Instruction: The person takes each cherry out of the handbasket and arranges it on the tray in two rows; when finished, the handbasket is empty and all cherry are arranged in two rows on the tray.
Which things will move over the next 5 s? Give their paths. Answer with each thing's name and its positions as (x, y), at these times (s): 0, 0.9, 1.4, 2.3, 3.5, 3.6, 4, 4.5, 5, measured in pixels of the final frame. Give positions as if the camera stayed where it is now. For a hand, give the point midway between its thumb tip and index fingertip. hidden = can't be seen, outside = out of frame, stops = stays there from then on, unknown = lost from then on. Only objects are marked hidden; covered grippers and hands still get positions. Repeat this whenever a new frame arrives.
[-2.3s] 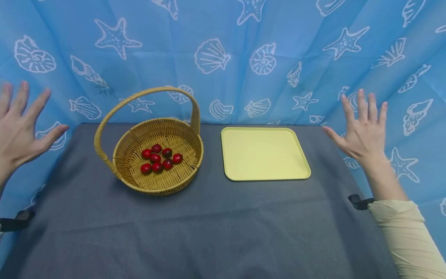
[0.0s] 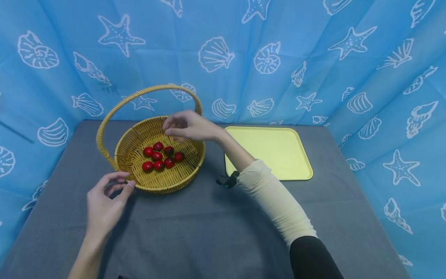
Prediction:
red cherry: (158, 146) (158, 146) (158, 146) (158, 139) (228, 126) (231, 126) (238, 130) stops
right hand: (169, 132) (155, 138) (161, 146) (162, 140) (232, 129) (235, 128) (241, 131) stops

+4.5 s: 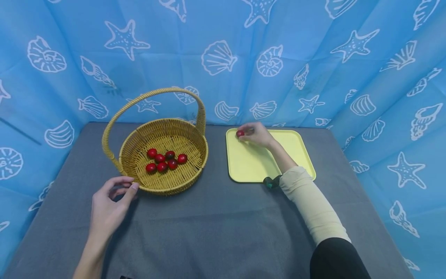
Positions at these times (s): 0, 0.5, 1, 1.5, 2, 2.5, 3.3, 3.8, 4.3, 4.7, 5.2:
red cherry: (152, 153) (152, 153) (152, 153) (152, 153) (152, 153) (152, 153) (152, 153) (152, 153) (152, 154) (153, 150) (155, 143)
right hand: (243, 135) (244, 134) (244, 129) (229, 128) (204, 136) (169, 138) (149, 140) (154, 151) (155, 155) (156, 151) (157, 144)

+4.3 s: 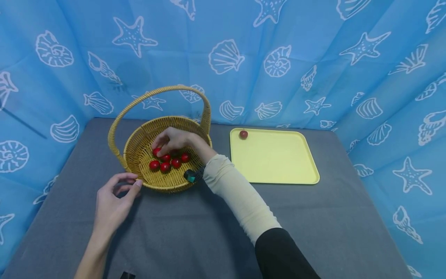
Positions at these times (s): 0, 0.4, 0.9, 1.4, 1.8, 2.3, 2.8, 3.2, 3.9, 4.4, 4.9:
red cherry: (157, 152) (158, 148) (160, 141) (181, 143) (210, 136) (242, 129) (263, 125) (270, 127) (265, 130) (263, 133) (262, 136)
right hand: (159, 153) (160, 149) (162, 142) (184, 143) (213, 139) (245, 132) (265, 127) (271, 126) (267, 132) (266, 132) (265, 137)

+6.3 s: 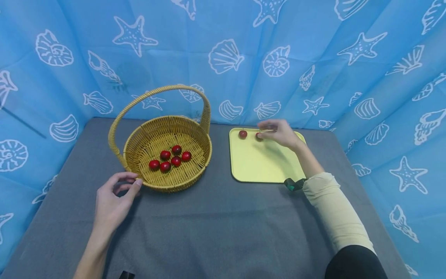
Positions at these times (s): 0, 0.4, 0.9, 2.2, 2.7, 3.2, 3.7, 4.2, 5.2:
red cherry: (154, 165) (154, 165) (154, 165) (154, 165) (154, 165) (153, 165) (153, 164) (155, 154) (191, 139)
right hand: (262, 130) (249, 128) (228, 132) (153, 137) (152, 148) (157, 162) (156, 164) (159, 154) (195, 141)

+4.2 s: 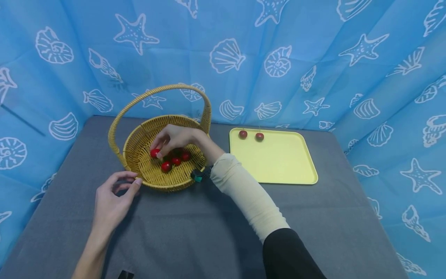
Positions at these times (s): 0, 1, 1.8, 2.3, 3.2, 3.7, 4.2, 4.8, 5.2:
red cherry: (155, 153) (192, 138) (245, 136) (274, 133) (276, 137) stops
right hand: (159, 154) (196, 140) (250, 139) (277, 135) (279, 137) (281, 136) (281, 129) (260, 129) (239, 134)

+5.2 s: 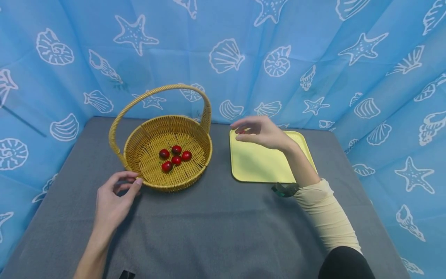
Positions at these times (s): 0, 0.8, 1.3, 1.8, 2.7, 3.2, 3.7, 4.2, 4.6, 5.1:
dark red cherry: (164, 154) (164, 154) (164, 154) (164, 154) (164, 154) (165, 149) (173, 142) (200, 134) (231, 131) (264, 128)
right hand: (238, 134) (189, 138) (169, 134) (163, 137) (167, 155) (168, 150) (175, 143) (203, 136) (234, 133) (266, 131)

